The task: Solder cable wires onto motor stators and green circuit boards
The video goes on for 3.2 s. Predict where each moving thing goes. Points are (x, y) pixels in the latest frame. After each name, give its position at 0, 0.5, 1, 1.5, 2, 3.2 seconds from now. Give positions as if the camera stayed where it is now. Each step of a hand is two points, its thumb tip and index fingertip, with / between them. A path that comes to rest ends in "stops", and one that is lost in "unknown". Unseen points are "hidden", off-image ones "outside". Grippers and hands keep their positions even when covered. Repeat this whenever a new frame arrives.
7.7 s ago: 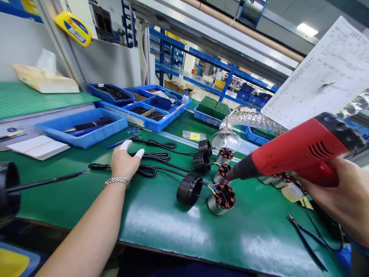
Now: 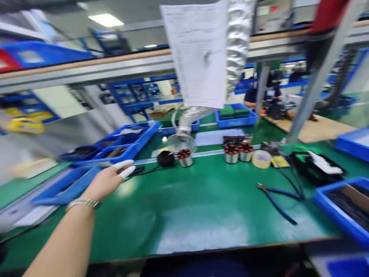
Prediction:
motor stator wired to capped cable: (184, 158) (184, 158) (201, 183) hidden hidden outside
left hand: (137, 170)/(136, 165) (124, 181)/(129, 168) unknown

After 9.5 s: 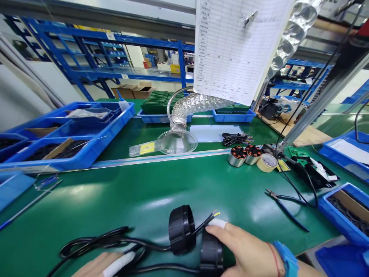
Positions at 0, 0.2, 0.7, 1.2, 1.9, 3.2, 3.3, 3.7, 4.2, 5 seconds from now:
black cable with round cap: (212, 252) (192, 265) stops
copper-wound motor stator: (237, 156) (237, 156) hidden hidden (221, 177) (221, 177) (221, 177) (221, 177) (221, 177) (210, 185)
corded soldering iron: hidden hidden hidden hidden (278, 156) (293, 171) (295, 173) (252, 151) (242, 168) (236, 179)
thin solder wire: hidden hidden hidden hidden (133, 184) (117, 185) (116, 185) (120, 185) (129, 180) hidden
right hand: outside/(205, 233) (224, 228)/(215, 206) unknown

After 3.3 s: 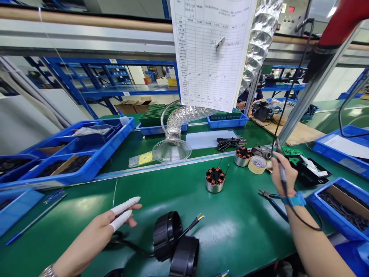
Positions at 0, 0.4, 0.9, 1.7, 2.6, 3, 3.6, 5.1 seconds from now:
black cable with round cap: (168, 235) (168, 235) (168, 235) (168, 235) (168, 235) (168, 235) (168, 235) (170, 248)
copper-wound motor stator: (215, 179) (215, 179) (215, 179) (203, 188) (203, 190) (202, 191) (202, 191) (205, 189)
corded soldering iron: (281, 169) (242, 152) (232, 168) (227, 179) (215, 186) (222, 186) (223, 185) (249, 199)
thin solder wire: (115, 192) (116, 194) (121, 190) hidden (161, 174) (158, 134) (161, 133) (101, 210)
left hand: (135, 208)/(141, 199) (139, 210)/(144, 202) (163, 199)/(166, 194) (187, 178)/(180, 184) (193, 186)/(198, 180) (214, 169)/(207, 174) (211, 169)/(205, 175) (185, 241)/(187, 244)
right hand: (263, 160)/(264, 155) (234, 156)/(235, 152) (221, 186)/(226, 169) (213, 197)/(217, 180) (202, 196)/(209, 180) (209, 196)/(215, 177) (209, 197)/(217, 176) (234, 190)/(235, 185)

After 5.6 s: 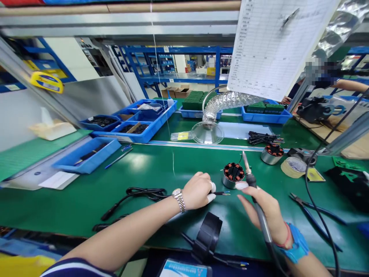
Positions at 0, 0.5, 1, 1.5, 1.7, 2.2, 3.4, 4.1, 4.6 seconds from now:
black cable with round cap: (202, 196) (198, 200) (200, 195) (196, 188) (198, 186) (198, 203) (200, 188) (197, 187) (199, 191)
corded soldering iron: (256, 200) (232, 199) (242, 191) (246, 189) (243, 194) (248, 185) (243, 200) (243, 198) (244, 194)
left hand: (214, 196)/(211, 194) (208, 193)/(210, 194) (207, 172)/(207, 175) (199, 202)/(209, 195) (213, 200)/(212, 198) (212, 195)/(213, 199) (210, 203)/(216, 200) (214, 198)/(217, 202) (216, 196)/(214, 206)
right hand: (242, 199)/(241, 191) (226, 196)/(219, 193) (227, 189)/(228, 182) (223, 185)/(230, 175) (219, 186)/(226, 176) (224, 182)/(229, 172) (224, 197)/(222, 185) (222, 198)/(226, 185) (222, 197)/(230, 186)

